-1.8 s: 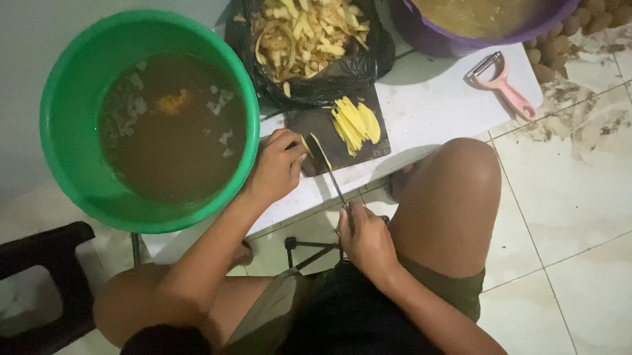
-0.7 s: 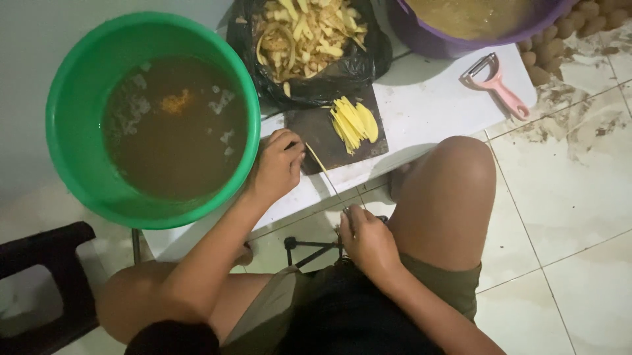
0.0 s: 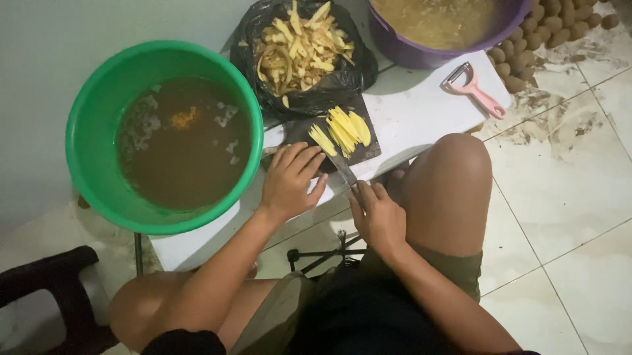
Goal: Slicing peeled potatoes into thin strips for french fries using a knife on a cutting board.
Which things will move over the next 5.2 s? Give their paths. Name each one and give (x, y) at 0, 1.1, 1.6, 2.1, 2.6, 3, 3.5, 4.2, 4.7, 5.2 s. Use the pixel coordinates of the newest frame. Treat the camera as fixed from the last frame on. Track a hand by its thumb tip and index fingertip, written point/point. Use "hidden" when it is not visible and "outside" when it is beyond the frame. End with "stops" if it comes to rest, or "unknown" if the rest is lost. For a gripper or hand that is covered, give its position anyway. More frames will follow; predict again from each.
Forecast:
kitchen knife: (347, 175) (343, 173) (357, 160) (406, 144) (407, 147) (409, 146) (406, 147) (383, 156) (359, 165) (366, 161)
pile of potato strips: (342, 130) (342, 130) (340, 130) (335, 125) (330, 120) (331, 120) (365, 133) (348, 131) (347, 128) (342, 131)
yellow potato slice: (322, 140) (333, 132) hidden hidden hidden hidden hidden hidden hidden hidden
yellow potato slice: (360, 128) (360, 128) (360, 128) (363, 134) hidden hidden hidden (324, 117) (324, 120) (319, 138)
left hand: (326, 175)/(324, 156) (351, 179)/(332, 146) (314, 134)/(315, 120) (356, 134)/(365, 122) (371, 140)/(374, 141) (377, 135)/(377, 135) (371, 118)/(372, 118) (322, 116)/(319, 111) (319, 113)/(317, 108) (307, 125)/(309, 119)
right hand: (352, 198)/(358, 183) (352, 201)/(356, 187) (367, 192)/(358, 190) (407, 172)/(393, 168) (410, 176)/(395, 173) (410, 175)/(395, 173) (407, 176)/(394, 173) (386, 183)/(375, 181) (372, 193)/(369, 189) (379, 189)/(377, 184)

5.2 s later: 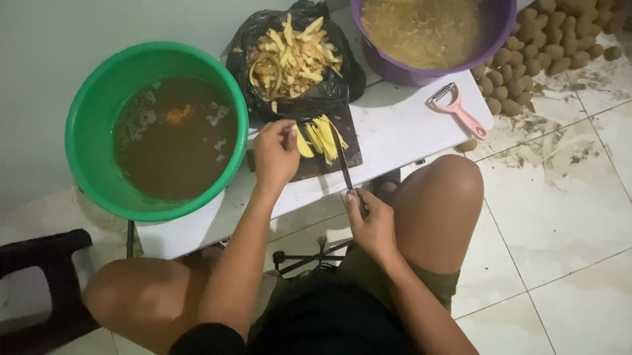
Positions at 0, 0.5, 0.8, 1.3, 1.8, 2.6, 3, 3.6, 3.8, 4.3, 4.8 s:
kitchen knife: (345, 169) (325, 183) (320, 182) (315, 180) (314, 179) (311, 176) (316, 181) (312, 180) stops
yellow potato slice: (302, 143) (295, 154) (296, 156) (299, 155) (299, 156) (296, 148) stops
left hand: (289, 130)/(292, 124) (284, 152)/(281, 136) (292, 164)/(294, 159) (293, 162)/(298, 156) (292, 162)/(298, 156) (290, 152)/(292, 157) (286, 159)/(291, 156) (286, 160)/(291, 159) (285, 161)/(290, 160) (284, 157)/(286, 164) (287, 155)/(292, 158)
right hand: (354, 197)/(354, 192) (336, 206)/(339, 201) (331, 207)/(335, 202) (325, 207)/(329, 201) (324, 209)/(328, 205) (321, 203)/(326, 205) (327, 212)/(331, 213) (322, 211)/(327, 209) (321, 209)/(325, 207) (322, 211)/(327, 212) (319, 205)/(325, 211)

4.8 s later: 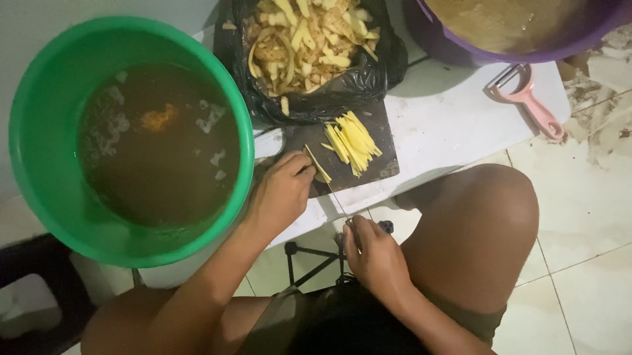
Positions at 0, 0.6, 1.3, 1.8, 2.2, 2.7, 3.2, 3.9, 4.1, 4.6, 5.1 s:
right hand: (347, 231)/(353, 237) (356, 232)/(361, 223) (346, 233)/(352, 223) (345, 229)/(351, 227) (357, 233)/(360, 233) (348, 235)/(352, 232) (347, 232)/(352, 230) (347, 230)/(351, 227) (349, 233)/(353, 234) (355, 230)/(358, 224) (347, 234)/(351, 229)

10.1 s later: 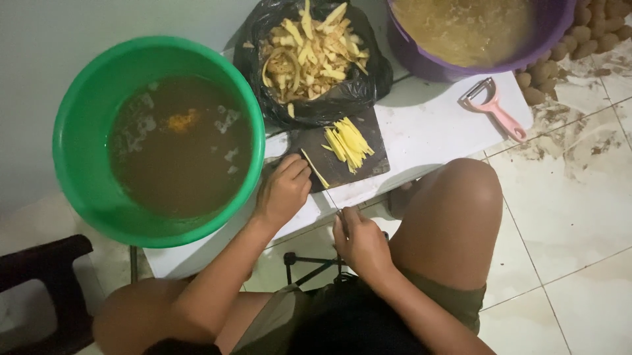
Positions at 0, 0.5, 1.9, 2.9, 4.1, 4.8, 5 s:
kitchen knife: (330, 195) (333, 197) (351, 191) (342, 198) (392, 171) (390, 173) (371, 176)
yellow potato slice: (315, 169) (318, 170) (328, 156) stops
small potato slice: hidden hidden hidden hidden hidden (330, 148) (326, 161)
left hand: (308, 174)/(310, 170) (311, 176)/(312, 172) (342, 206)/(332, 177) (339, 180)/(328, 145) (335, 148)/(349, 132) (340, 147)/(342, 145) (319, 161)/(322, 157)
right hand: (339, 223)/(342, 222) (342, 224)/(345, 222) (356, 215)/(362, 199) (349, 217)/(349, 207) (396, 201)/(383, 197) (394, 200)/(382, 195) (381, 204)/(371, 201)

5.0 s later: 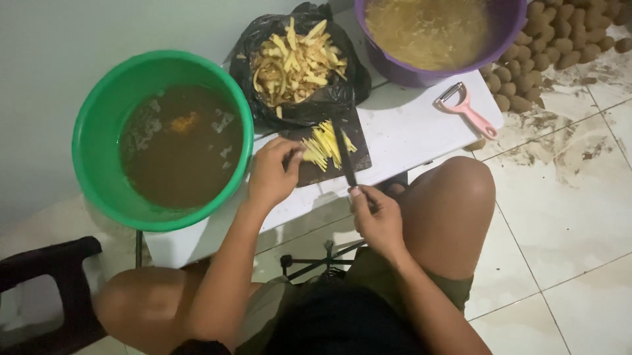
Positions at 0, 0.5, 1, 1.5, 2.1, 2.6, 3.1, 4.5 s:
kitchen knife: (349, 169) (330, 186) (324, 189) (320, 190) (319, 189) (325, 189) (318, 191) (316, 190)
small potato slice: (308, 155) (301, 165) stops
left hand: (301, 154)/(304, 151) (296, 155)/(297, 147) (297, 173)/(296, 171) (301, 171)/(301, 168) (300, 170)/(303, 165) stops
right hand: (358, 193)/(350, 192) (339, 209)/(343, 204) (331, 211)/(336, 212) (329, 215)/(331, 209) (329, 215)/(334, 217) (334, 218)/(337, 215) (328, 217)/(331, 214) (326, 219)/(331, 222)

